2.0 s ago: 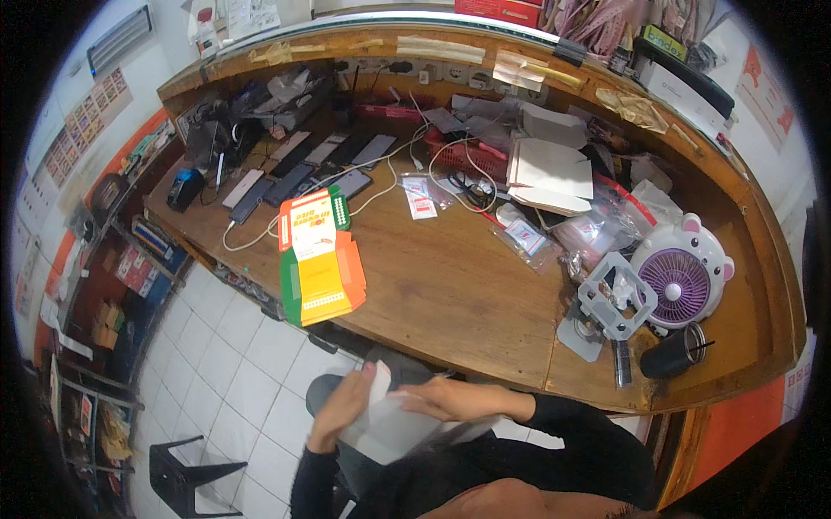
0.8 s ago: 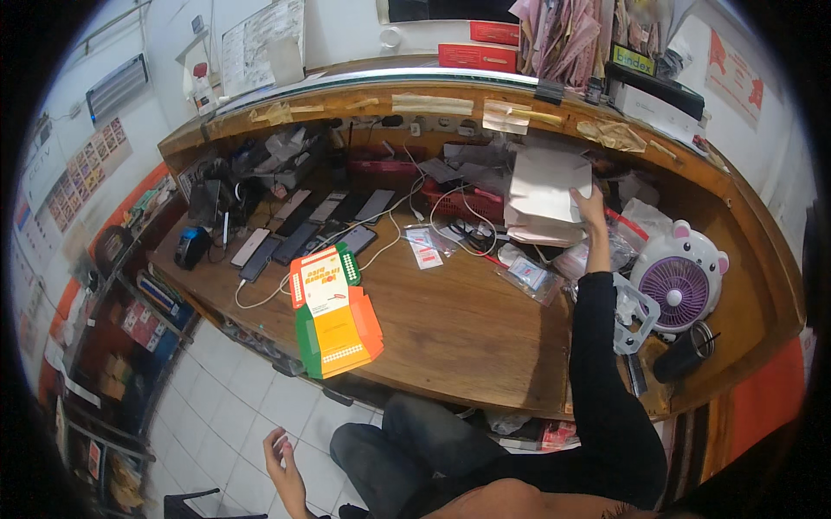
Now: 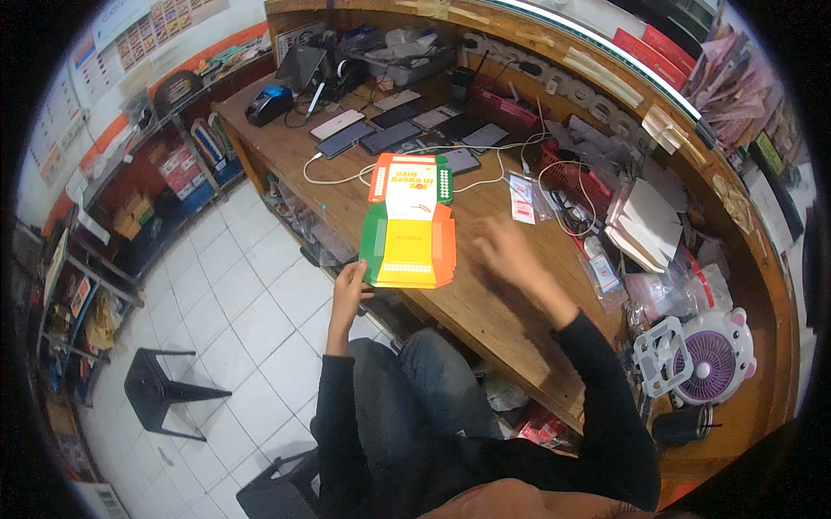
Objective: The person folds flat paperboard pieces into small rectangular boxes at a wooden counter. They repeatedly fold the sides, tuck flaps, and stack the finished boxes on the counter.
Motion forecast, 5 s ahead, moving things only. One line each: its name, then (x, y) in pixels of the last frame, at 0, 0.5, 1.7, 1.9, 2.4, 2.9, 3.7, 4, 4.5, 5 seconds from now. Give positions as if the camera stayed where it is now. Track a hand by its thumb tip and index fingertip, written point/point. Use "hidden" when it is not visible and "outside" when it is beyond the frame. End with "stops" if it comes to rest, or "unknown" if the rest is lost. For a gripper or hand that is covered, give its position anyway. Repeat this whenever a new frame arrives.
stack of colorful flat box blanks: (409, 222) (481, 242) (483, 274) (481, 268) (481, 273) (484, 274) (486, 273) (486, 273) (490, 272) (493, 270)
left hand: (362, 264)/(364, 265) (479, 305)/(471, 298) (526, 302)/(504, 305) (517, 294)/(518, 292) (504, 293)/(461, 248) (508, 296)/(467, 246) stops
right hand: (482, 242)/(482, 223) (491, 260)/(469, 262) (524, 291)/(507, 279) (506, 319)/(501, 284) (508, 325)/(492, 286) (517, 321)/(495, 287) (519, 320)/(496, 283) (519, 322)/(496, 280) (527, 308)/(518, 294) (520, 319)/(523, 305)

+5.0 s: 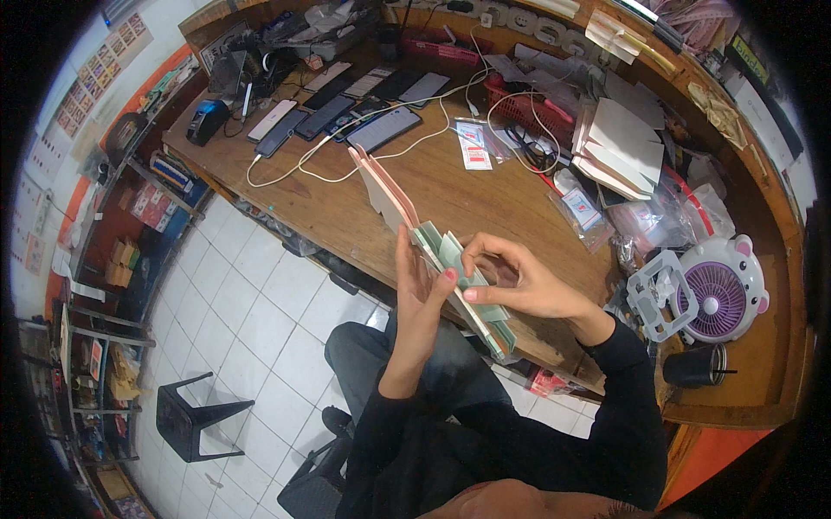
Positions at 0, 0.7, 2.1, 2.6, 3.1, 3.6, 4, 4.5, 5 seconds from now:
stack of colorful flat box blanks: (430, 244) (430, 245) (433, 241) (434, 240) (432, 241) (430, 242) (429, 243) (426, 258) (333, 224)
second bunch of paperboard box blanks: hidden hidden hidden hidden hidden hidden hidden (451, 254) (499, 237)
right hand: (467, 297)/(471, 278) (467, 296)/(470, 275) (470, 296)/(477, 281) (472, 292)/(478, 282) (467, 300)/(473, 283) (469, 300)/(469, 286) (468, 300)/(468, 287) (490, 280)/(485, 266) (559, 246)/(558, 223)

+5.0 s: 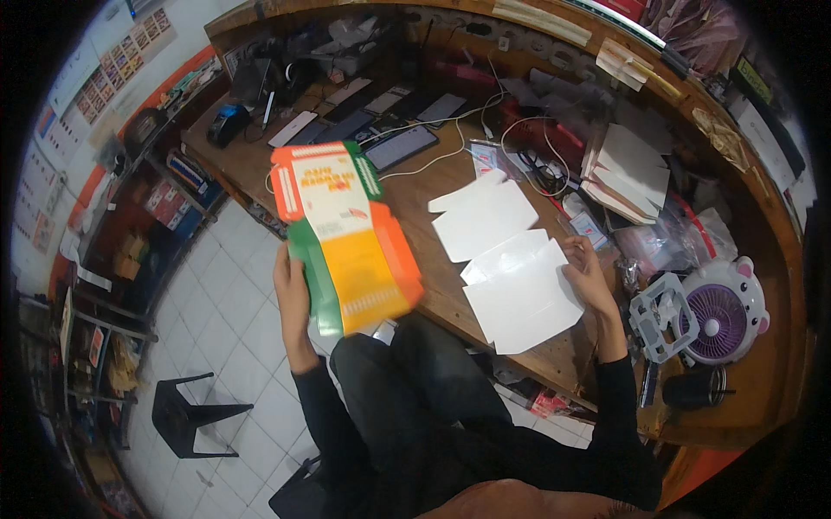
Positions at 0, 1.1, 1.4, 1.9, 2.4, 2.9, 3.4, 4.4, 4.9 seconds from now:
stack of colorful flat box blanks: (344, 237) (351, 207) stops
second bunch of paperboard box blanks: (504, 257) (492, 241) (482, 250) (492, 242) (490, 253) (472, 246) (505, 307) (493, 248) (505, 246)
left hand: (298, 257)/(303, 239) (454, 272)/(455, 261) (445, 285)/(445, 288) (487, 253)/(476, 218) (404, 229)/(399, 213) (440, 267)/(425, 237) (459, 297)/(468, 283) (468, 240)/(445, 198) (525, 275)/(508, 227)
right hand: (562, 267)/(562, 245) (519, 303)/(544, 261) (475, 334)/(474, 312) (502, 270)/(497, 250) (456, 301)/(473, 288) (611, 255)/(568, 228) (545, 303)/(534, 286) (508, 284)/(504, 272) (510, 288)/(511, 278)

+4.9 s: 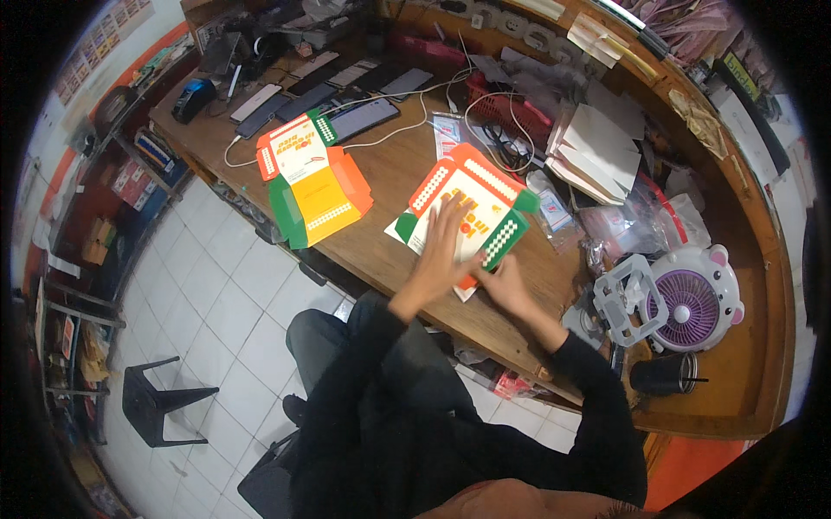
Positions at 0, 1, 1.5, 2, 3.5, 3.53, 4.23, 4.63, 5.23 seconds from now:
second bunch of paperboard box blanks: (465, 221) (400, 274) (404, 271) (445, 286) (409, 267) (404, 267) (423, 256) (436, 272) (436, 220)
left hand: (484, 251)/(468, 201) (409, 309)/(412, 299) (416, 309)/(416, 299) (396, 320)/(380, 297) (364, 315)/(372, 303) (358, 317)/(366, 304) (354, 279)/(331, 254) (390, 324)/(404, 301) (403, 250)/(390, 222)
right hand: (468, 264)/(471, 254) (452, 314)/(437, 292) (436, 285)/(440, 255) (436, 263)/(425, 269) (449, 222)/(466, 206) (459, 235)/(480, 219) (494, 264)/(478, 249) (483, 310)/(466, 295) (473, 224)/(471, 201)

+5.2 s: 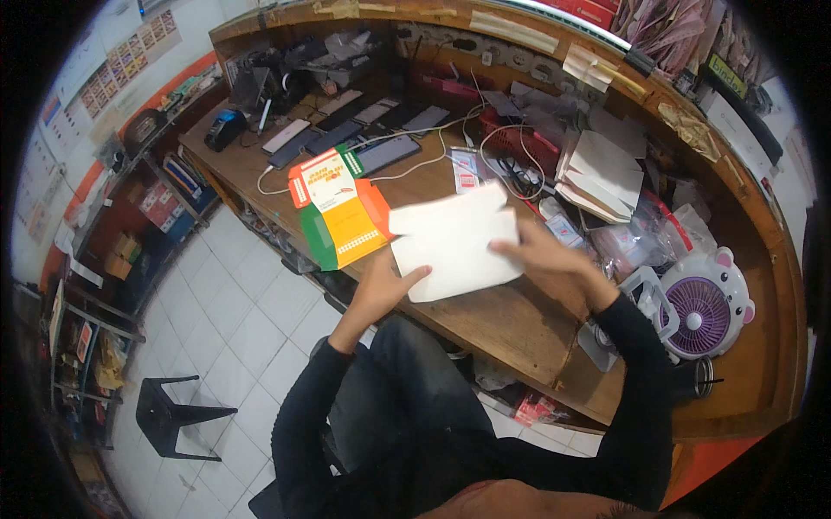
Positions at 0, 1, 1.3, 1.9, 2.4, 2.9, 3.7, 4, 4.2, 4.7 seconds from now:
second bunch of paperboard box blanks: (454, 244) (438, 323) (396, 334) (397, 357) (414, 385) (399, 351) (531, 189) (595, 159) (621, 172) hidden
left hand: (425, 271)/(413, 246) (409, 341)/(401, 324) (355, 327)/(356, 309) (354, 343)/(318, 311) (418, 352)/(388, 325) (386, 327)/(371, 317) (374, 234)/(355, 202) (309, 303)/(309, 286) (295, 336)/(299, 326) (313, 337)/(322, 330)
right hand: (488, 245)/(487, 226) (434, 276)/(429, 258) (423, 357)/(424, 329) (425, 353)/(417, 335) (419, 344)/(413, 327) (412, 348)/(398, 321) (568, 203)/(576, 200) (623, 159)/(637, 163) (641, 175)/(660, 177) (613, 177)/(625, 182)

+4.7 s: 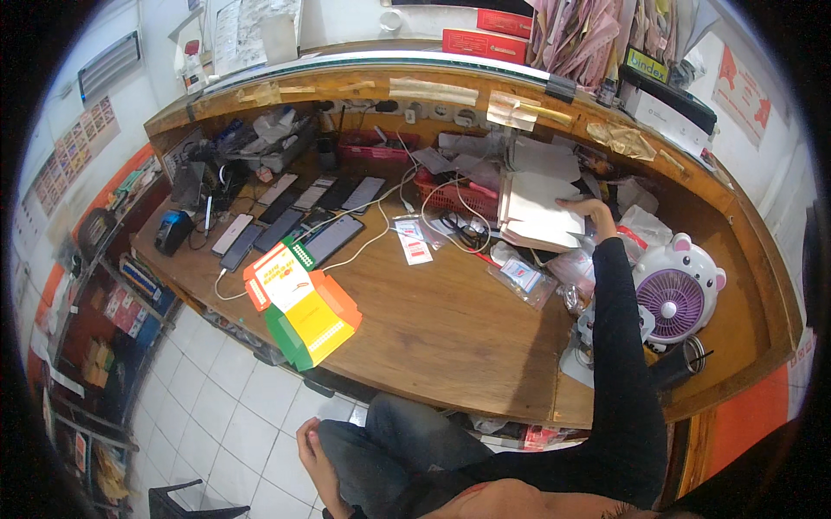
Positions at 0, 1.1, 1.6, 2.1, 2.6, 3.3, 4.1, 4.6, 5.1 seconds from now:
stack of colorful flat box blanks: (301, 301) (301, 301) (295, 303) (403, 302) (357, 315) (356, 319) (379, 310) (374, 318) (264, 430)
pile of creased white box blanks: (543, 201) (506, 238) (510, 326) stops
left hand: (310, 432)/(316, 423) (296, 386)/(287, 379) (295, 344)/(293, 342) (410, 410)/(400, 390) (328, 355)/(322, 342) (330, 354)/(335, 353) (365, 318)/(347, 293) (287, 360)/(276, 352) (277, 410)/(305, 385)
right hand: (557, 202)/(569, 201) (544, 225)/(541, 221) (548, 326)/(558, 290) (413, 352)/(426, 332) (394, 335)/(396, 318) (380, 384)/(362, 362) (375, 332)/(374, 319) (357, 376)/(368, 354) (380, 475)/(360, 469)

